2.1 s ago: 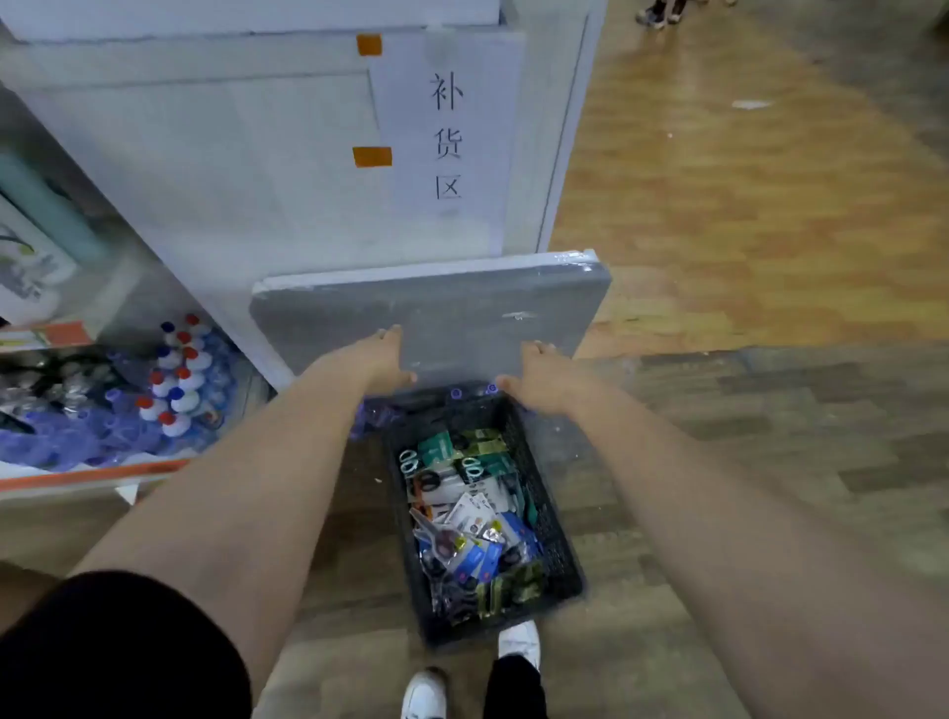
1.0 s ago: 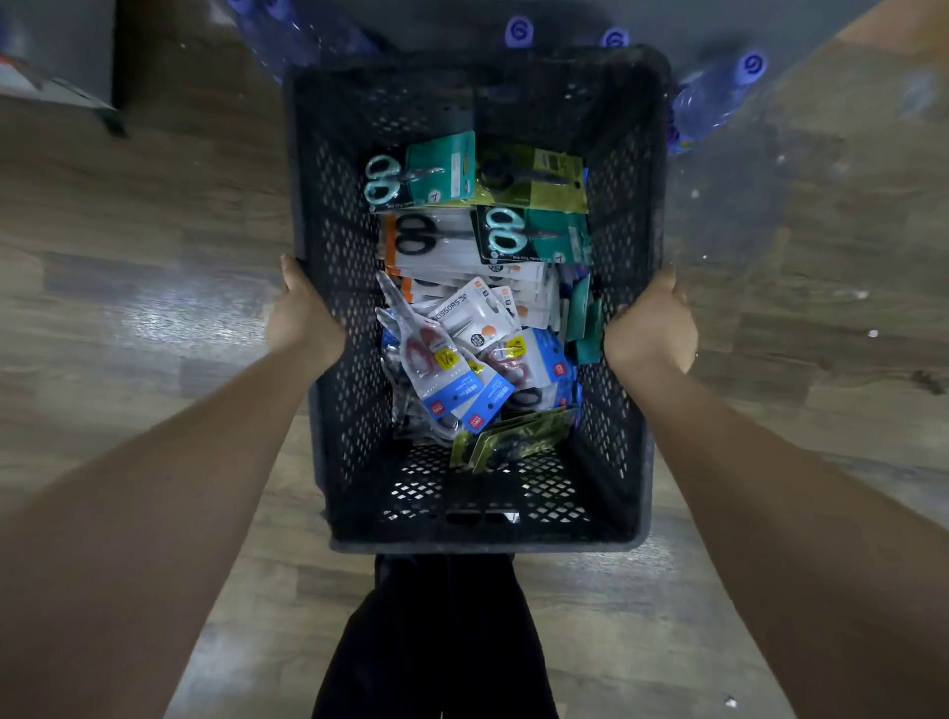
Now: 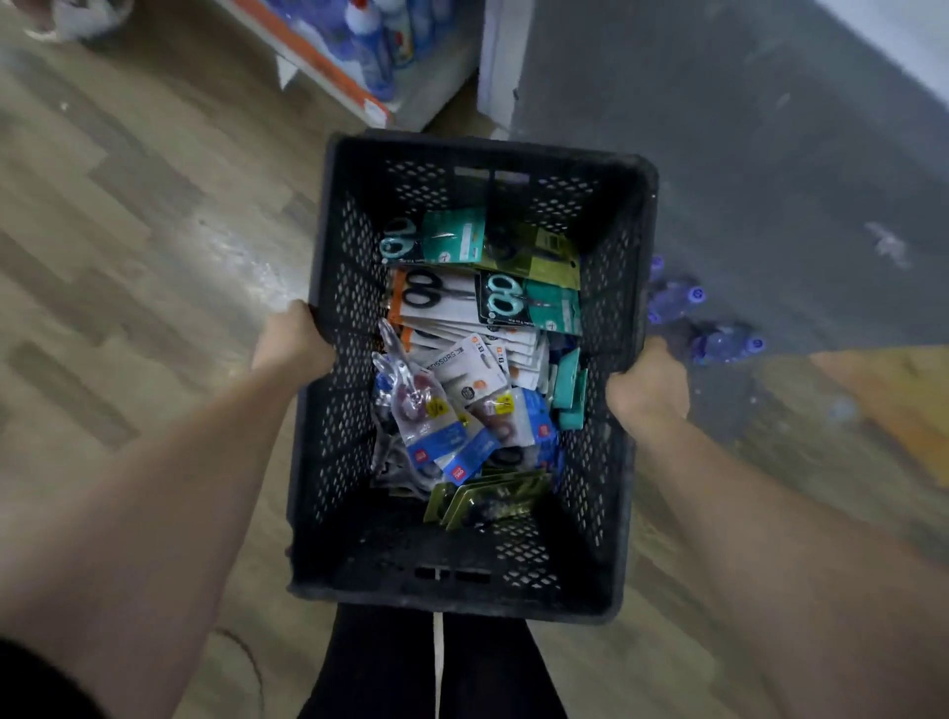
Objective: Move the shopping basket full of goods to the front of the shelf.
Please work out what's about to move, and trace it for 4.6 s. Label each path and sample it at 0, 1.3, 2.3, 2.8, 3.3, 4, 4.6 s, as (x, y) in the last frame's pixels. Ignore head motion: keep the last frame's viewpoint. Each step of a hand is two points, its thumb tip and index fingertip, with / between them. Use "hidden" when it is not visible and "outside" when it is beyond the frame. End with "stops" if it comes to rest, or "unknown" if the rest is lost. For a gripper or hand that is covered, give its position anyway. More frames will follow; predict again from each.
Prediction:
black plastic shopping basket: (472, 378) outside outside outside outside outside outside
left hand: (317, 341)/(307, 321) outside outside outside outside outside outside
right hand: (624, 372)/(639, 358) outside outside outside outside outside outside

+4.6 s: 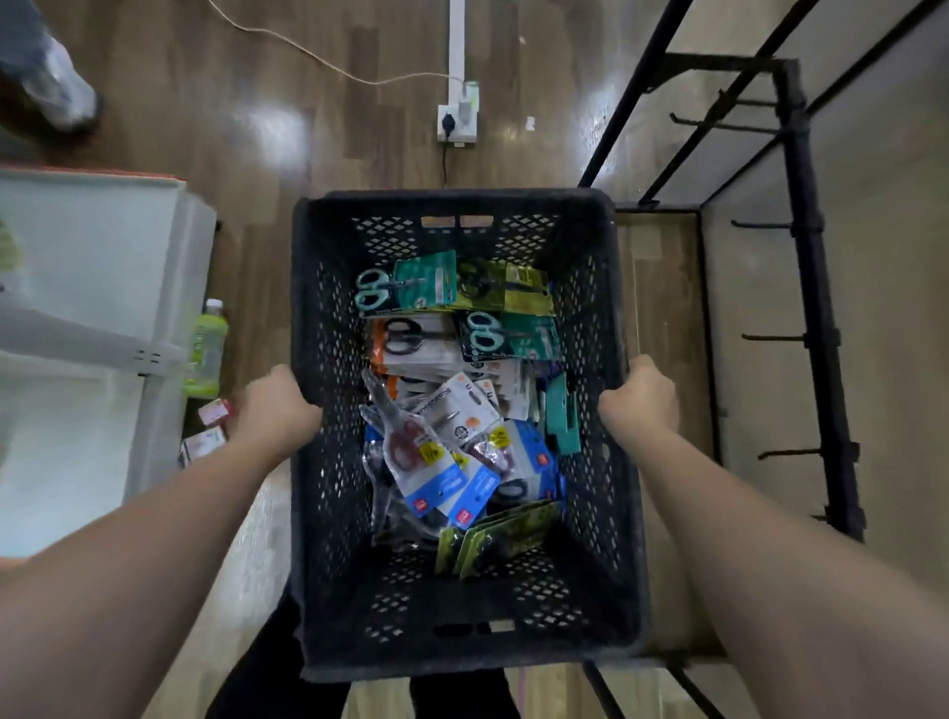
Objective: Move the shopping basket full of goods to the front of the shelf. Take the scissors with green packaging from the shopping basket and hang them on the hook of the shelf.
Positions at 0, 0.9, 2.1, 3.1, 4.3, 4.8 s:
black plastic shopping basket: (466, 430) (516, 334) (549, 387) (544, 407) stops
green-packaged scissors: (408, 285) (408, 285) (408, 285) (476, 320) (567, 308) (794, 113)
green-packaged scissors: (558, 406) (558, 406) (558, 406) (610, 389) (635, 328) outside
left hand: (310, 406)/(293, 390) (419, 329)/(404, 320) (473, 311)/(457, 312) (544, 295)/(561, 303) (625, 242)/(626, 242) outside
right hand: (615, 394)/(623, 381) (632, 314)/(641, 304) (639, 397)/(665, 389) (614, 408)/(620, 402) (657, 345)/(643, 332) outside

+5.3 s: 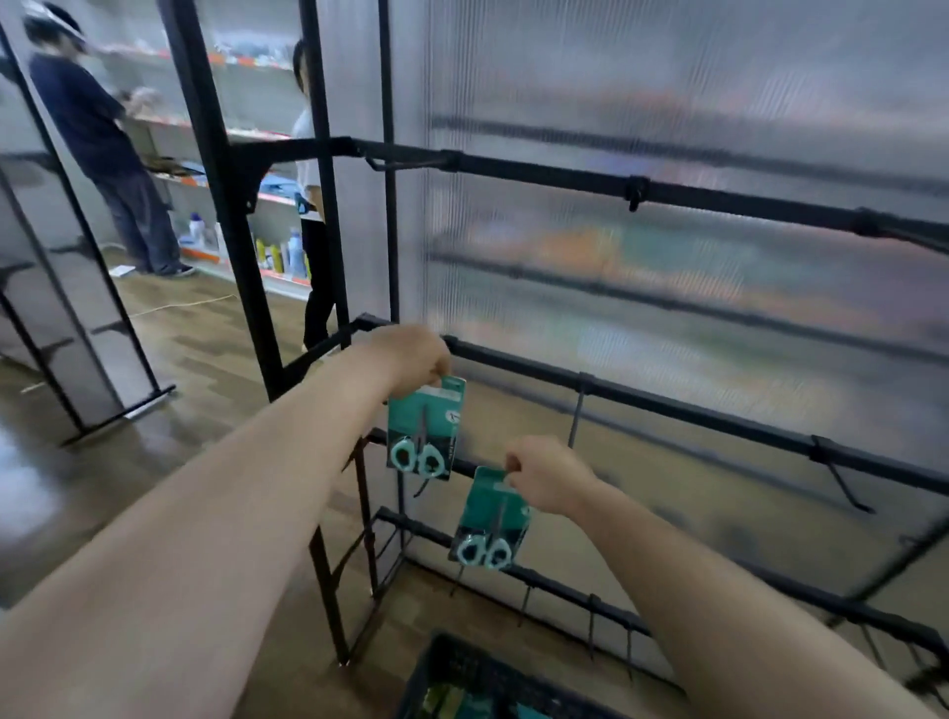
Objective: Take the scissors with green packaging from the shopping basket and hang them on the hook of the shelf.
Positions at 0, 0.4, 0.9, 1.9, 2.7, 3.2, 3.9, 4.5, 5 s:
green-packaged scissors: (424, 427) (347, 303) (327, 200) (398, 138) (394, 221) (394, 221) hidden hidden hidden
green-packaged scissors: (491, 519) (460, 402) (416, 317) (347, 219) (411, 209) (430, 206) hidden hidden hidden
left hand: (440, 369)/(443, 378) (380, 240)/(376, 236) (382, 144)/(396, 144) (426, 139)/(429, 147) (401, 130)/(413, 130) (405, 206)/(398, 219) (484, 487)/(488, 470) (463, 683)/(467, 674) (475, 702)/(484, 692)
right hand: (513, 472)/(510, 478) (474, 346)/(469, 349) (432, 250)/(432, 244) (364, 135)/(359, 133) (434, 159)/(445, 158) (466, 195)/(481, 200) (492, 561)/(523, 542) (534, 715)/(535, 708) outside/(529, 713)

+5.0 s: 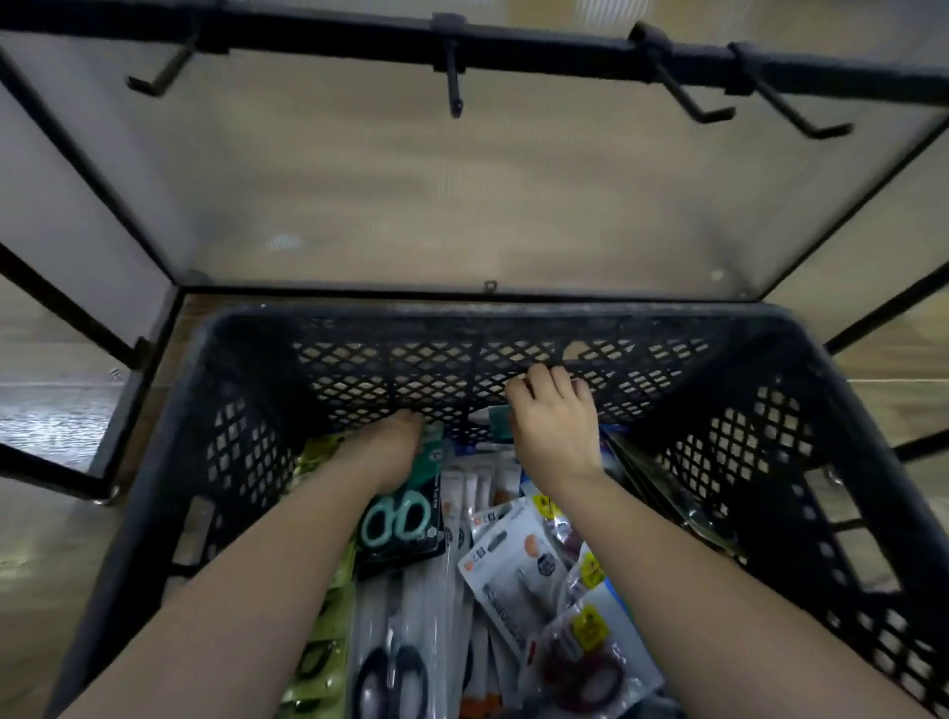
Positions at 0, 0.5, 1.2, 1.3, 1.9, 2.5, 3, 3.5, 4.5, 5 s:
green-packaged scissors: (403, 504) (420, 532) (419, 435) (386, 337) hidden hidden hidden hidden hidden hidden
green-packaged scissors: (501, 424) (503, 423) (512, 412) (542, 399) hidden hidden hidden hidden hidden hidden
left hand: (409, 442)/(419, 422) (415, 457)/(406, 435) (416, 354)/(415, 366) (393, 251)/(400, 269) unknown
right hand: (535, 433)/(522, 408) (551, 450)/(523, 410) (533, 384)/(518, 380) (559, 345)/(547, 361) unknown

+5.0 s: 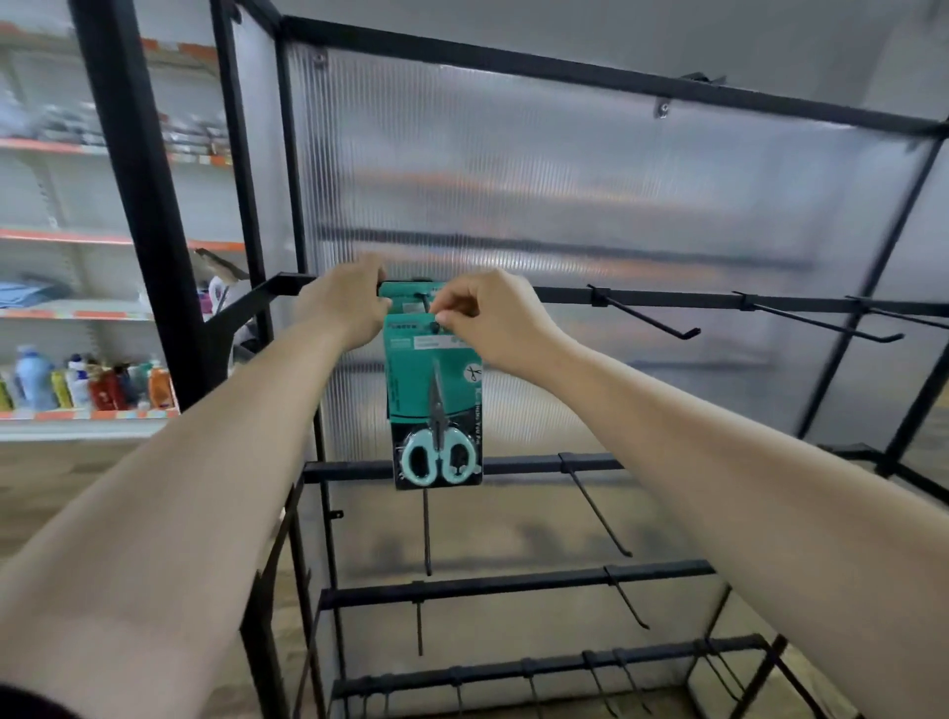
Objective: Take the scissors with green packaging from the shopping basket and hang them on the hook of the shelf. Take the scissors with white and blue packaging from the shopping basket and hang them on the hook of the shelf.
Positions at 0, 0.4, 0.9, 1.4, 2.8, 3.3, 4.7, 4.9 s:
green-packaged scissors: (436, 400) (414, 350) (437, 327) stops
green-packaged scissors: outside outside outside outside outside outside (464, 417) (435, 413)
red scissors in white and blue packaging: hidden hidden hidden hidden outside outside (663, 421) (653, 397)
left hand: (391, 293)/(381, 279) (352, 333)/(361, 315) (468, 433)/(457, 420) (554, 615)/(529, 566) outside outside (458, 313)/(451, 301) (441, 316)/(433, 304)
right hand: (437, 313)/(428, 317) (440, 296)/(450, 289) (495, 433)/(512, 413) (628, 617)/(636, 579) outside outside (709, 312)/(684, 317) (705, 305)/(675, 316)

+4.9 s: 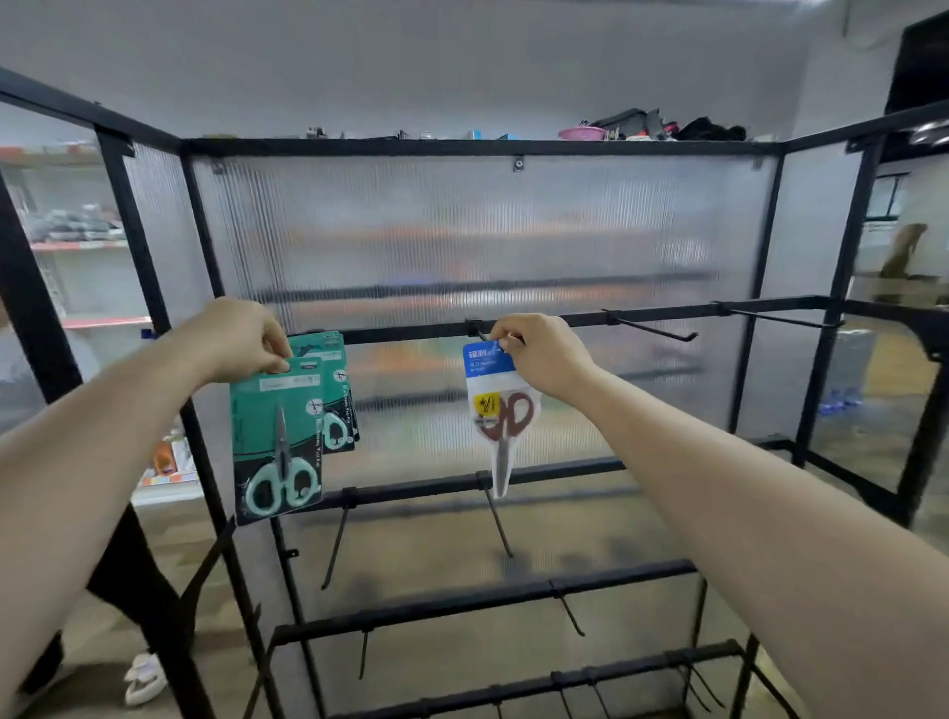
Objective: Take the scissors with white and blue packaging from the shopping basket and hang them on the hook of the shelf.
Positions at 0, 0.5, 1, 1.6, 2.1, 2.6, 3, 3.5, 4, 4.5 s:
green-packaged scissors: (279, 442) (295, 441) (303, 414) (304, 412) (306, 406) (329, 396) (308, 393) (313, 391) hidden hidden
red scissors in white and blue packaging: (501, 411) (512, 423) (509, 419) (505, 415) (503, 426) (480, 392) (479, 377) (479, 377) hidden hidden
left hand: (287, 363)/(286, 353) (283, 366)/(289, 364) (299, 354)/(303, 350) (310, 347)/(312, 343) (315, 343)/(317, 341) (317, 329)/(320, 326) (288, 337)/(280, 357) (416, 506)/(405, 475) outside outside
right hand: (507, 330)/(492, 341) (508, 331)/(493, 343) (501, 328)/(487, 337) (502, 337)/(489, 344) (505, 342)/(486, 348) (487, 338)/(490, 325) (501, 378)/(522, 365) (533, 527)/(541, 501) outside outside

